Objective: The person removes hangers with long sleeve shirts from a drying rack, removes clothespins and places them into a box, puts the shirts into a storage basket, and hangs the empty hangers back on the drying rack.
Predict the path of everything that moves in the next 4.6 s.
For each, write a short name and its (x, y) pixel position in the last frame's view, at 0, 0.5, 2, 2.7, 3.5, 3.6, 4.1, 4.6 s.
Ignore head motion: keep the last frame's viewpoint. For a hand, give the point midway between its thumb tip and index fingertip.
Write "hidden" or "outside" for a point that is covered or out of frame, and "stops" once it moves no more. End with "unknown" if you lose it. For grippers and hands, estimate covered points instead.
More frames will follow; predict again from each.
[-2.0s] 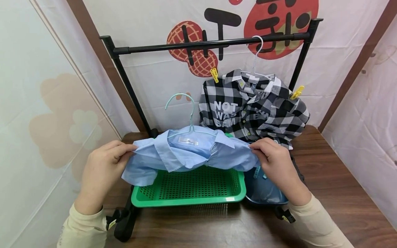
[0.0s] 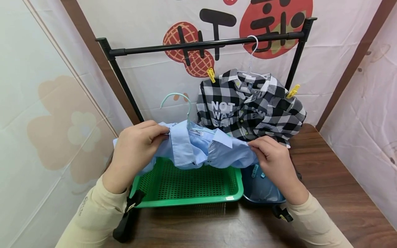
mint green wire hanger: (189, 128) (189, 128) (188, 132) (182, 132) (175, 130) (175, 129) (175, 128) (172, 128)
left hand: (161, 134) (166, 132) (165, 135) (158, 134) (152, 133) (152, 133) stops
right hand: (242, 147) (241, 148) (206, 142) (206, 145) (216, 145) (217, 146) (223, 146) (228, 149)

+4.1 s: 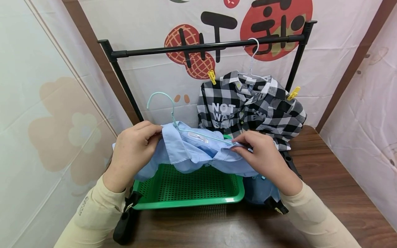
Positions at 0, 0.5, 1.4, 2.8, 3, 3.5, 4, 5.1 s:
light blue shirt: (189, 151) (189, 151) (191, 152) (191, 154) (191, 154) (192, 153) (197, 155) (202, 158)
mint green wire hanger: (177, 129) (174, 129) (166, 127) (167, 123) (168, 123) (168, 122) (173, 124) (190, 131)
left hand: (154, 133) (151, 133) (146, 132) (147, 129) (149, 129) (150, 129) (153, 130) (171, 135)
right hand: (224, 147) (229, 150) (238, 155) (226, 171) (223, 176) (222, 174) (247, 150) (242, 153)

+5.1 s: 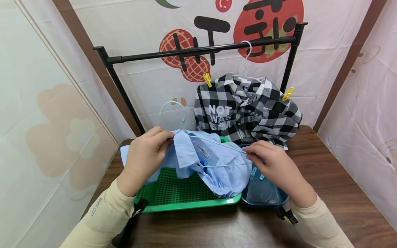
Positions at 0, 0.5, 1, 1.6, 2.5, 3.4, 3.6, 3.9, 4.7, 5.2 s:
light blue shirt: (197, 160) (197, 161) (196, 161) (196, 161) (196, 161) (194, 162) (193, 162) (192, 162) (189, 162) (188, 162)
mint green wire hanger: (185, 134) (190, 137) (193, 137) (194, 137) (198, 135) (202, 134) (203, 134) (206, 133) (209, 131) (213, 128)
left hand: (166, 138) (169, 140) (171, 142) (170, 143) (160, 148) (151, 153) (150, 154) (146, 154) (139, 154) (135, 154)
right hand: (237, 154) (233, 156) (236, 154) (239, 152) (244, 149) (248, 146) (249, 145) (251, 145) (254, 143) (258, 141)

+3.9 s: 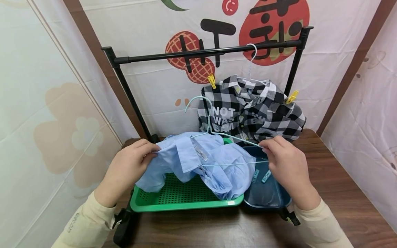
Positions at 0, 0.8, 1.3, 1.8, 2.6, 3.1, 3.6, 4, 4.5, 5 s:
light blue shirt: (195, 162) (193, 162) (192, 162) (190, 162) (190, 164) (191, 167) (195, 168) (197, 168) (201, 168) (204, 168)
mint green wire hanger: (210, 134) (213, 132) (217, 129) (221, 128) (233, 124) (241, 118) (241, 117) (240, 117) stops
left hand: (151, 153) (144, 153) (140, 152) (134, 150) (128, 151) (127, 152) (141, 157) (154, 160) (166, 164) (173, 176)
right hand: (255, 146) (258, 145) (262, 143) (266, 141) (278, 137) (286, 134) (286, 135) (285, 135) stops

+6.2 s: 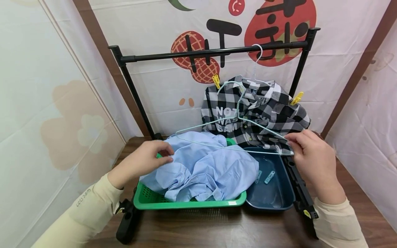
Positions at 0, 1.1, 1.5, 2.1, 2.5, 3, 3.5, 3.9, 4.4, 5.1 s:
mint green wire hanger: (238, 121) (235, 122) (232, 123) (224, 108) (214, 92) (200, 76) (186, 71) (174, 72) (163, 78) (157, 86)
left hand: (165, 158) (125, 91) (125, 89) (129, 92) (129, 94) (130, 95) (131, 97) stops
right hand: (280, 138) (278, 139) (274, 138) (268, 123) (258, 106) (243, 87) (228, 82) (211, 83) (198, 87) (188, 96)

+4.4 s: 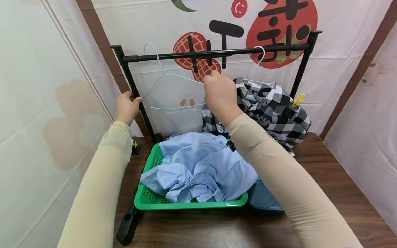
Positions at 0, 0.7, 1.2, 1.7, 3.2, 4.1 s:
mint green wire hanger: (165, 79) (159, 86) (158, 87) (156, 88) stops
right hand: (200, 87) (190, 97) (189, 104) (185, 106) (213, 102) (235, 129)

